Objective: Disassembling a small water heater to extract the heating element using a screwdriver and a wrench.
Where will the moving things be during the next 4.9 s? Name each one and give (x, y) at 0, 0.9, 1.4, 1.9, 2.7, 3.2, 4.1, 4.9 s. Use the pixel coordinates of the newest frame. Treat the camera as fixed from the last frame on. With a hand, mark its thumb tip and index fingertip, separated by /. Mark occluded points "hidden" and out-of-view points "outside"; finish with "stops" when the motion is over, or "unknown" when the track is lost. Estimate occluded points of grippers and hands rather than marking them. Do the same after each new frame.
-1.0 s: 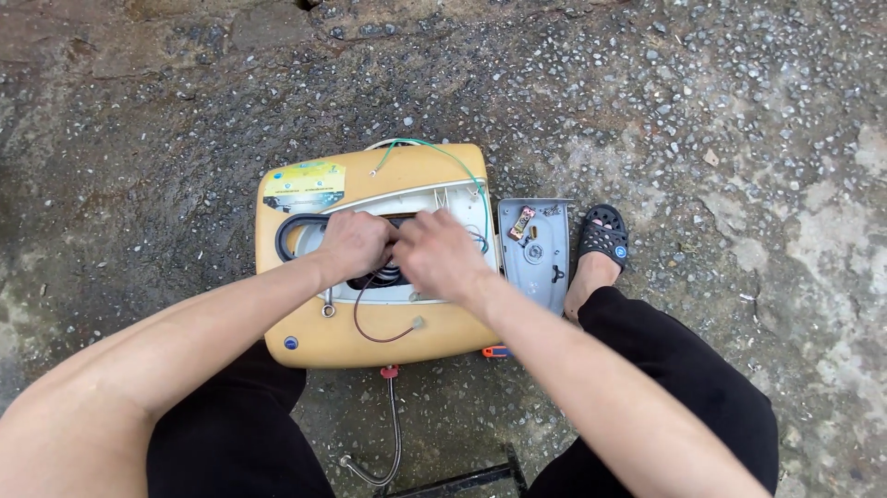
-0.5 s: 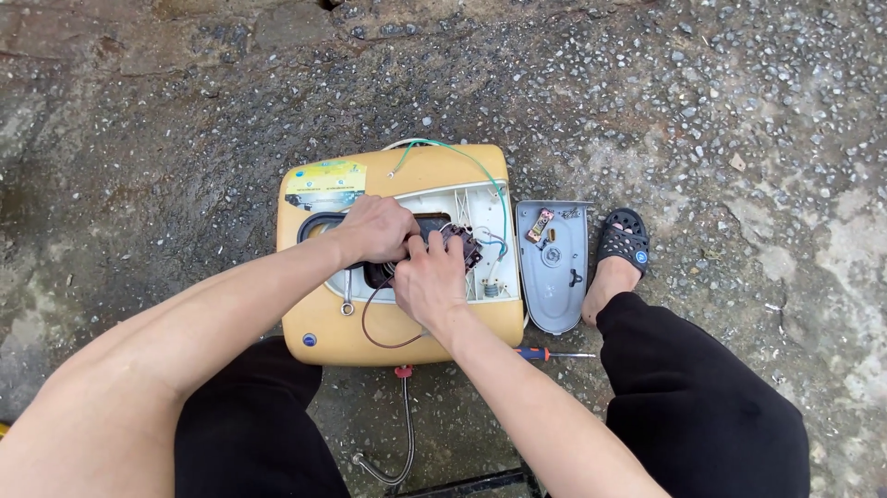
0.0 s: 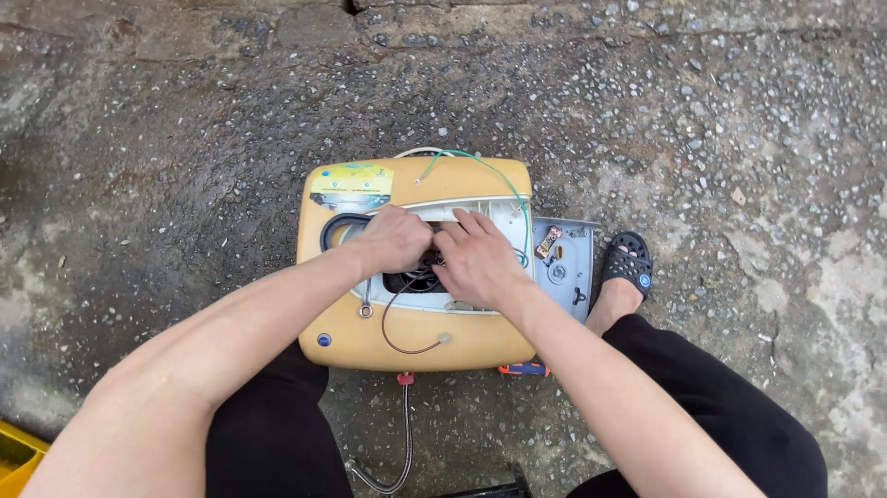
brown thermostat block with wires: (475, 269) (484, 289) stops
left hand: (418, 251)/(411, 248) (441, 262)/(442, 267) (448, 267)/(451, 270) (409, 288)/(408, 282) (410, 264)/(399, 262) (411, 271)/(404, 271) (416, 259)/(412, 254) (408, 259)/(411, 248)
right hand: (436, 265)/(441, 239) (435, 247)/(418, 252) (439, 247)/(427, 251) (435, 264)/(437, 256) (421, 256)/(422, 252) (424, 256)/(414, 258) (430, 253)/(419, 244) (429, 250)/(423, 239)

